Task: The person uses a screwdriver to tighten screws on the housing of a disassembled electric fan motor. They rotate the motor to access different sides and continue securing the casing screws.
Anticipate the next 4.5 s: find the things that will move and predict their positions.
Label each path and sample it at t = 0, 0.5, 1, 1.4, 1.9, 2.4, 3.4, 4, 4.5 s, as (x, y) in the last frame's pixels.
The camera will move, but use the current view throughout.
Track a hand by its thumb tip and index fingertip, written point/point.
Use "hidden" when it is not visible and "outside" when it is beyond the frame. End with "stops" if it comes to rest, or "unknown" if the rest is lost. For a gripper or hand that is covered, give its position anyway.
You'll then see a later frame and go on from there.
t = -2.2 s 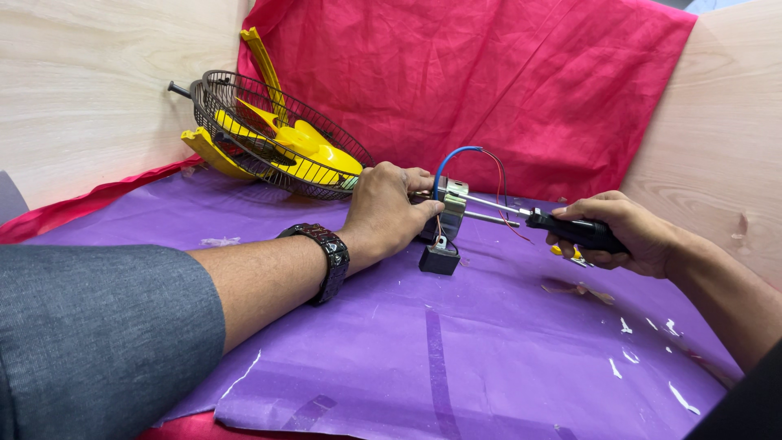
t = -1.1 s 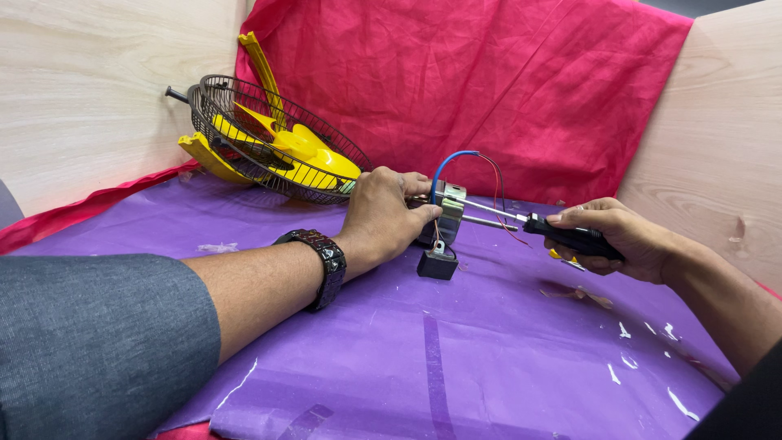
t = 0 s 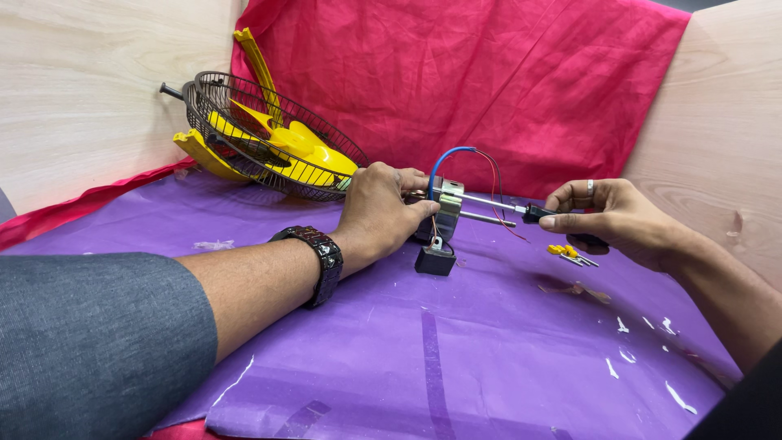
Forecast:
left hand: (435, 206)/(439, 184) (421, 203)/(439, 185) (424, 178)/(420, 171) (431, 184)/(419, 180) (428, 186)/(408, 171) (426, 190)/(405, 169) (426, 186)/(410, 172) (425, 185)/(411, 173) (429, 188)/(421, 180)
right hand: (545, 223)/(547, 223) (536, 227)/(538, 214) (536, 228)/(538, 214) (537, 231)/(534, 218) (547, 225)/(548, 221) (548, 225)/(544, 232) (556, 220)/(549, 243) (560, 215)/(552, 231) (559, 212)/(555, 229)

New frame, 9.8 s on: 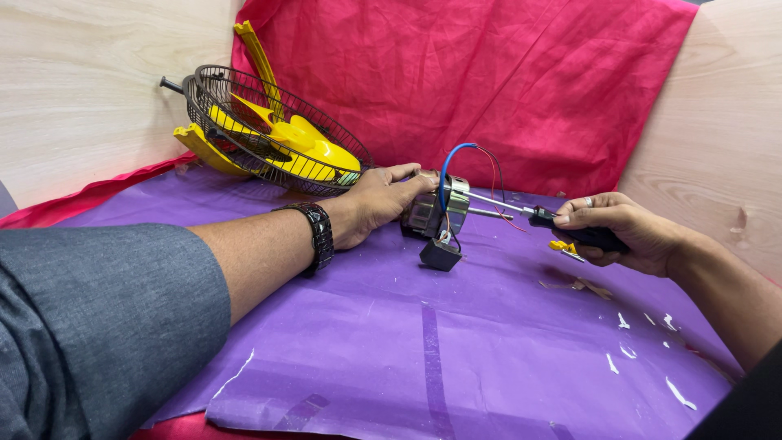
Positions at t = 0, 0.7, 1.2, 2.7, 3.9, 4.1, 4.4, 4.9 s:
left hand: (437, 180)/(419, 171) (438, 178)/(426, 172) (439, 176)/(429, 171) (440, 175)/(424, 169) (442, 174)/(437, 173) (441, 174)/(428, 170) (442, 174)/(436, 173) (443, 173)/(428, 169)
right hand: (559, 215)/(560, 231) (568, 211)/(557, 236) (565, 208)/(558, 235) (562, 217)/(557, 223) (571, 205)/(557, 232) (565, 212)/(560, 224) (569, 207)/(559, 231) (569, 205)/(565, 237)

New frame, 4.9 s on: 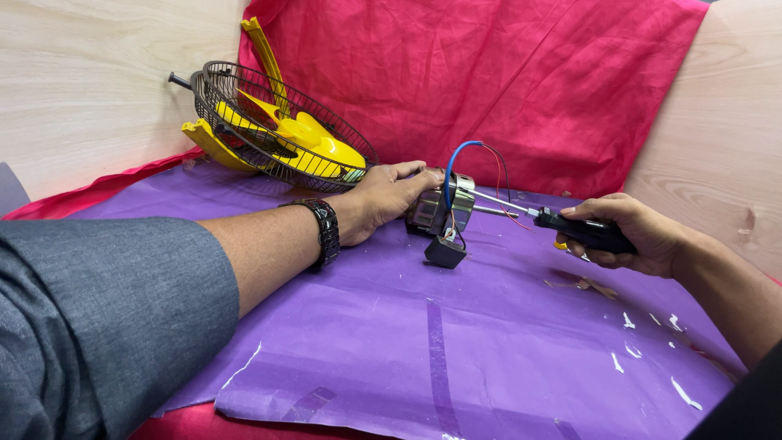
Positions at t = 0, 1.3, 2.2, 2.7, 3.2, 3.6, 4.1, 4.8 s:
right hand: (569, 206)/(566, 238) (565, 207)/(560, 242) (564, 218)/(561, 238) (563, 215)/(556, 237) (567, 215)/(556, 234) (563, 226)/(553, 227) (564, 214)/(560, 231) (553, 221)/(555, 238)

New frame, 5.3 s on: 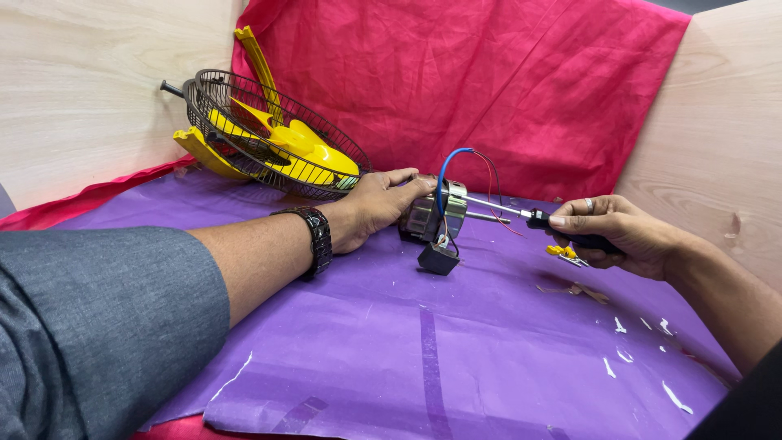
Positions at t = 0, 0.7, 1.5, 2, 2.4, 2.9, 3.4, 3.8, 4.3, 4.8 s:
right hand: (553, 218)/(553, 236) (561, 206)/(559, 240) (565, 215)/(560, 239) (559, 208)/(556, 243) (564, 211)/(560, 243) (563, 211)/(560, 243) (569, 215)/(563, 242) stops

